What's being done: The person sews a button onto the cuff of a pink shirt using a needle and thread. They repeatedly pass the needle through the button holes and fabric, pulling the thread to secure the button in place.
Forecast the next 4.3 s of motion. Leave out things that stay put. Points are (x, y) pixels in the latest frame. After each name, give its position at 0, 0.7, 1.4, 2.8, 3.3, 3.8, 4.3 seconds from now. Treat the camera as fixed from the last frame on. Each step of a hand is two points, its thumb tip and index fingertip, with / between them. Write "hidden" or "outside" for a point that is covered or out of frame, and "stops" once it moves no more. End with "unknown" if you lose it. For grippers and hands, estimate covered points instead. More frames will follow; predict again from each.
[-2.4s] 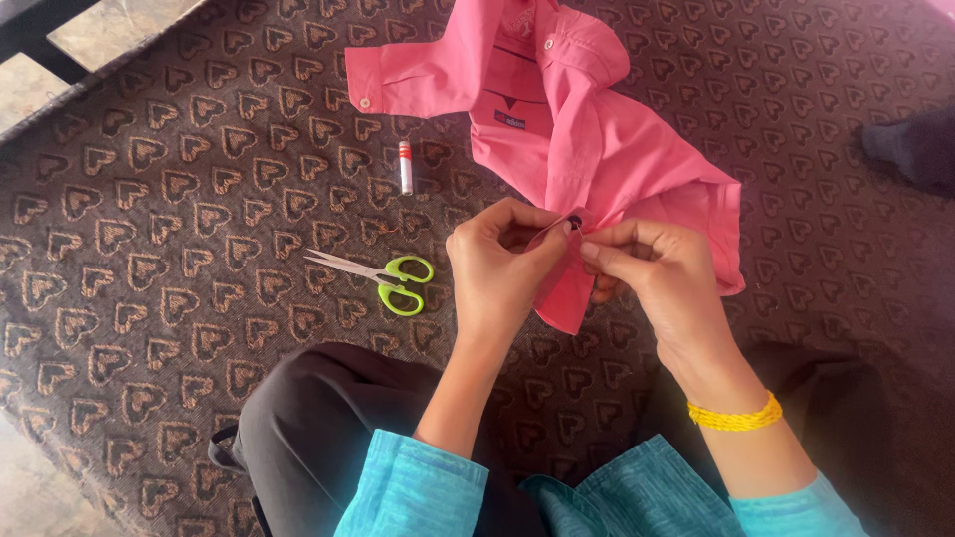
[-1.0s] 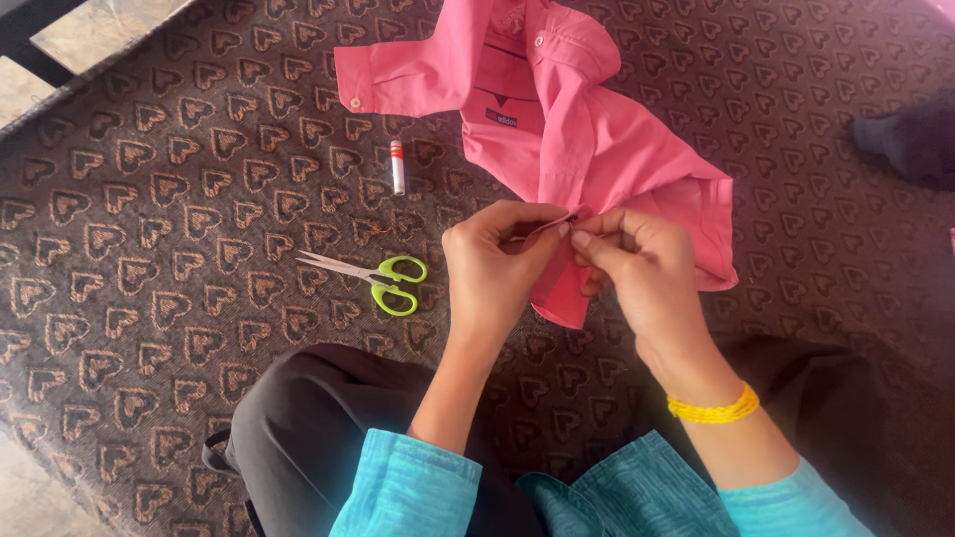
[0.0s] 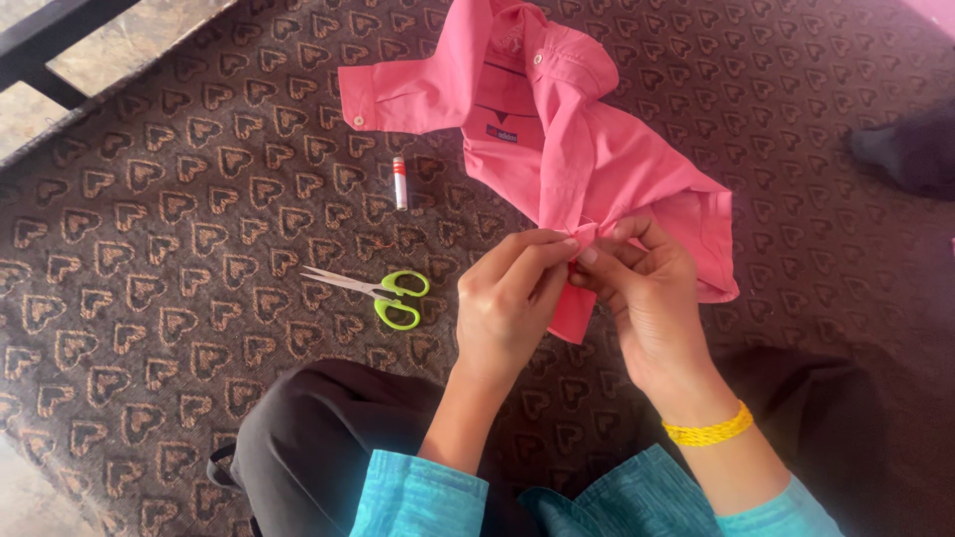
pink shirt: (577, 164) (572, 166) (572, 182) (595, 206) (584, 187) (578, 177) (577, 177)
small black button: hidden hidden hidden (549, 271) (576, 270) (594, 277) (591, 270)
sewing needle with pink thread: (585, 246) (606, 205) (660, 133) (893, 123) (649, 198) (594, 252) (599, 249)
left hand: (563, 253)/(569, 241) (563, 259)/(568, 249) (552, 286)/(556, 269) (538, 282)/(542, 266) (568, 276)/(571, 272) (581, 280)/(585, 264) (580, 274)/(579, 264)
right hand: (593, 251)/(615, 243) (616, 206)/(607, 195) (677, 115)/(673, 126) (912, 117)/(903, 117) (663, 198)/(670, 190) (607, 266)/(591, 261) (618, 268)/(601, 260)

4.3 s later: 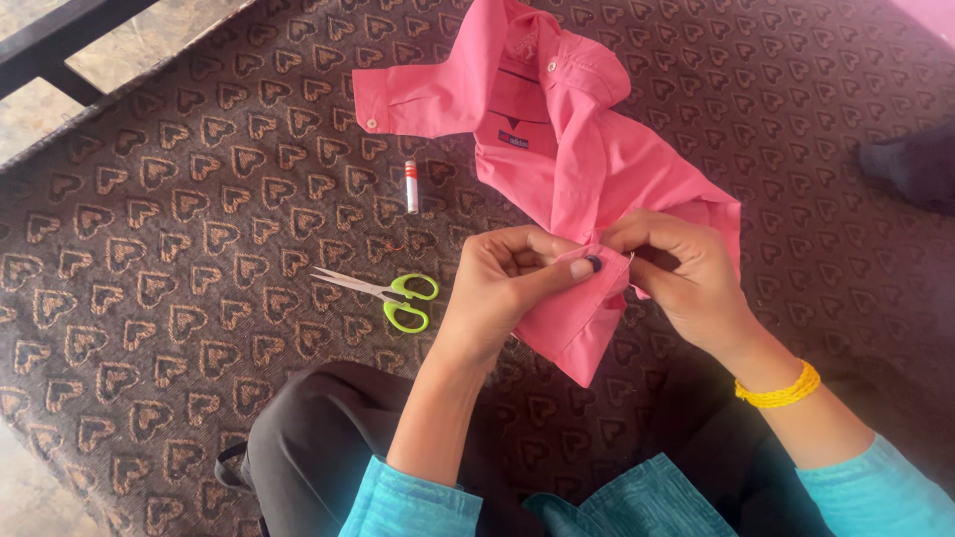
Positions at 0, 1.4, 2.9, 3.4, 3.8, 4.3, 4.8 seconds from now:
sewing needle with pink thread: (603, 245) hidden hidden hidden (623, 283) stops
left hand: (583, 267)/(582, 257) (581, 266)/(581, 253) (570, 258)/(574, 250) (576, 264)/(582, 245) (603, 325)/(606, 301) stops
right hand: (621, 263)/(605, 255) (626, 254)/(612, 245) (620, 252)/(608, 238) (637, 253)/(622, 239) (643, 264)/(650, 269) (644, 258)/(656, 267) (640, 272)/(643, 278)

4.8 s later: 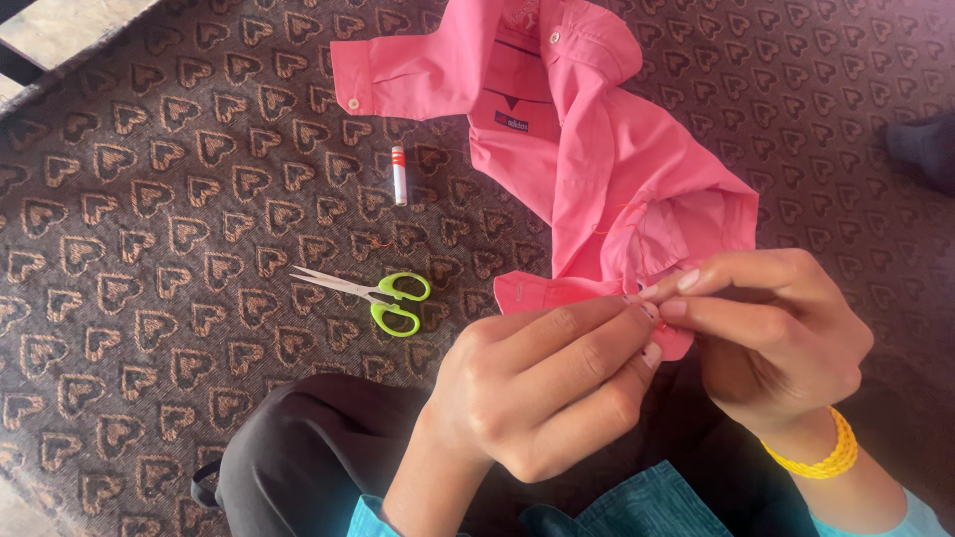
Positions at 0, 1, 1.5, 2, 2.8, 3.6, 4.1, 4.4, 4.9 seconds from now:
sewing needle with pink thread: (654, 304) hidden hidden hidden (636, 279) hidden hidden hidden hidden
left hand: (634, 357)/(639, 343) (618, 290)/(620, 276) (620, 297)/(617, 282) (615, 297)/(611, 283) (606, 298)/(602, 289) (609, 292)/(608, 281) (620, 298)/(618, 285) (609, 302)/(608, 284) (608, 311)/(608, 295)
right hand: (670, 283)/(678, 296) (643, 273)/(641, 272) (643, 275)/(646, 283) (647, 284)/(645, 284) (672, 291)/(657, 284) (635, 292)/(639, 270) (653, 289)/(713, 307) (646, 284)/(673, 270) (675, 292)/(666, 281)

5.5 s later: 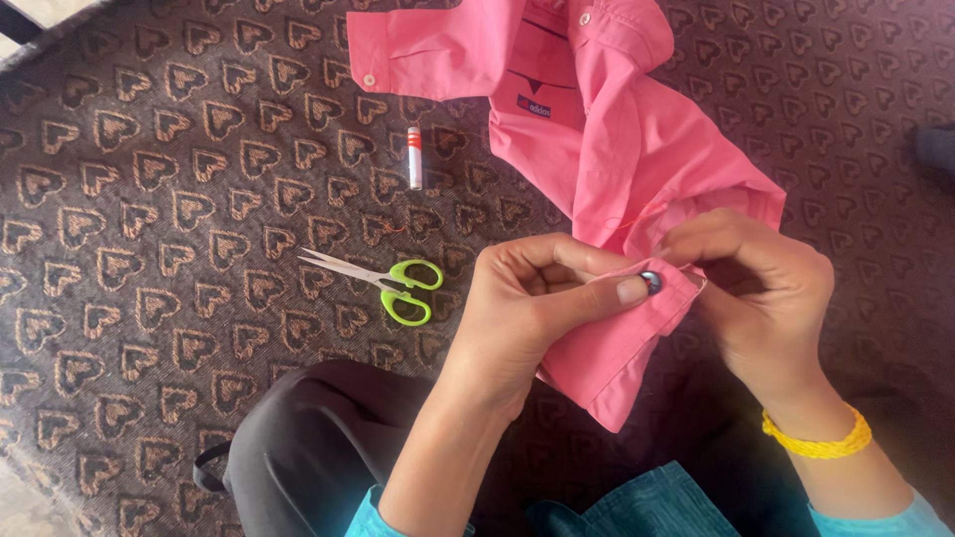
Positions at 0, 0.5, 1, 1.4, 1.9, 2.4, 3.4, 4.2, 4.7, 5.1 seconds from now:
pink shirt: (613, 155) (614, 156) (624, 149) (632, 156) (608, 162) (611, 154) (612, 169) (631, 180) (639, 185) (640, 175)
small black button: (651, 282) (636, 273) (625, 259) (612, 243) (616, 249) (557, 207) (557, 254) (458, 217) (520, 224) (587, 232)
sewing needle with pink thread: hidden hidden hidden (618, 240) (625, 253) (601, 284) (815, 212) outside (926, 238) (710, 253)
left hand: (632, 290)/(630, 272) (617, 277)/(619, 264) (614, 265)/(612, 252) (600, 250)/(601, 235) (596, 237)/(597, 229) (539, 213)/(542, 211) (551, 250)/(543, 219) (454, 218)/(430, 192) (515, 222)/(503, 197) (573, 245)/(575, 223)
right hand: (674, 273)/(671, 263) (646, 264)/(638, 254) (646, 248)/(630, 239) (630, 244)/(636, 230) (637, 249)/(640, 254) (615, 273)/(612, 280) (812, 208)/(790, 211) outside (945, 246)/(943, 246) (728, 246)/(729, 235)

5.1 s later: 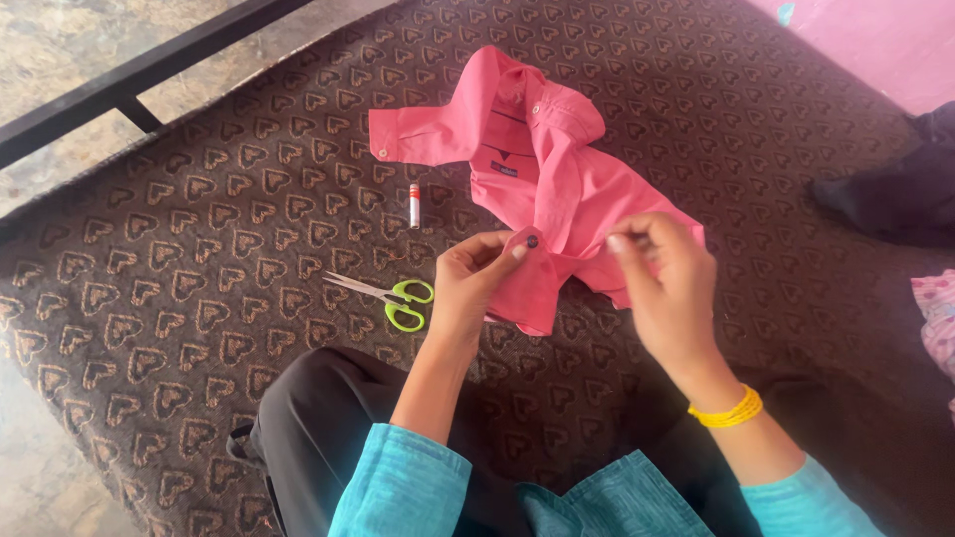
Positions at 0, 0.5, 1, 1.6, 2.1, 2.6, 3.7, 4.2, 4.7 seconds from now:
small black button: (531, 242) (547, 236) (550, 235) (552, 235) (554, 240) (553, 238) (555, 238) (557, 243) (559, 251)
sewing needle with pink thread: (606, 243) (558, 242) (557, 241) (555, 239) (553, 239) (556, 240) (560, 241) stops
left hand: (521, 249)/(525, 238) (535, 242)/(539, 234) (536, 240)/(540, 232) (539, 241)/(543, 233) (541, 245)/(541, 233) (539, 241)/(544, 231) (540, 242)/(546, 234) (546, 244)/(554, 237) (543, 248)/(553, 246)
right hand: (615, 237)/(616, 231) (567, 250)/(566, 250) (567, 246)/(565, 250) (562, 244)/(563, 247) (563, 239)/(570, 241) (575, 250)/(570, 236) (567, 249)/(573, 227) (569, 242)/(572, 229) (562, 232)/(548, 258)

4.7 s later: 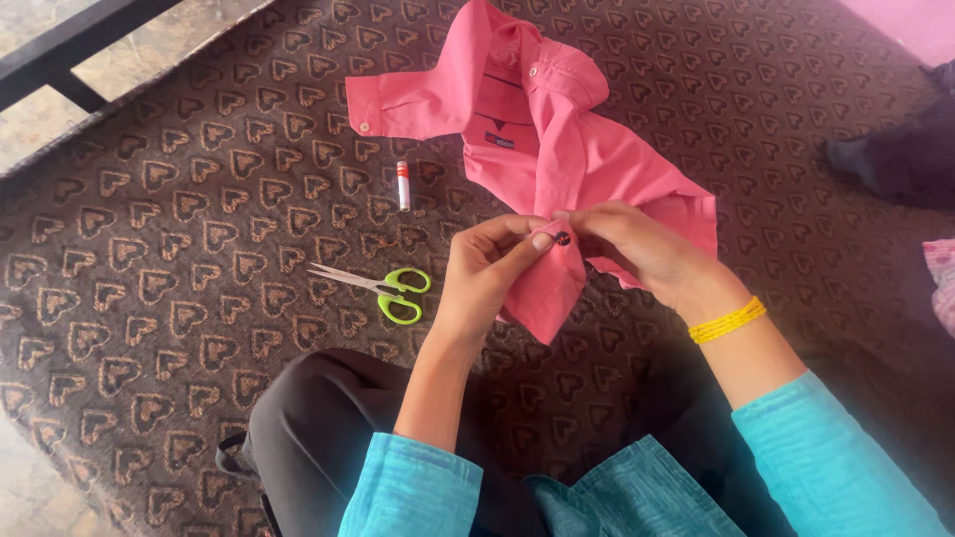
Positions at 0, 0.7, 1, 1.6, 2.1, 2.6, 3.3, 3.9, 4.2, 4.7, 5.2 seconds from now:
pink shirt: (566, 170) (566, 180) (574, 187) (585, 196) (580, 192) (580, 186) (566, 198) (574, 183) (567, 181) stops
small black button: (563, 239) (556, 244) (547, 243) (533, 242) (526, 237) (496, 225) (486, 249) (567, 253) (575, 252) (574, 252) (580, 270)
sewing needle with pink thread: (566, 219) (716, 151) (629, 232) outside (930, 187) (879, 217) outside (615, 243) (594, 244) (671, 205) (611, 239)
left hand: (545, 236)/(556, 233) (541, 243)/(551, 240) (532, 243)/(541, 236) (522, 244)/(530, 237) (516, 238)/(524, 232) (483, 226)/(490, 221) (478, 250)/(483, 243) (556, 255)/(562, 254) (564, 255)/(570, 255) (561, 253)/(569, 257) (570, 270)/(578, 266)
right hand: (565, 216)/(549, 244) (721, 138)/(711, 153) (641, 217)/(650, 229) outside outside/(938, 176) (885, 211)/(872, 220) outside/(952, 222) (634, 252)/(622, 239) (605, 251)/(600, 243) (681, 210)/(679, 208) (624, 242)/(620, 240)

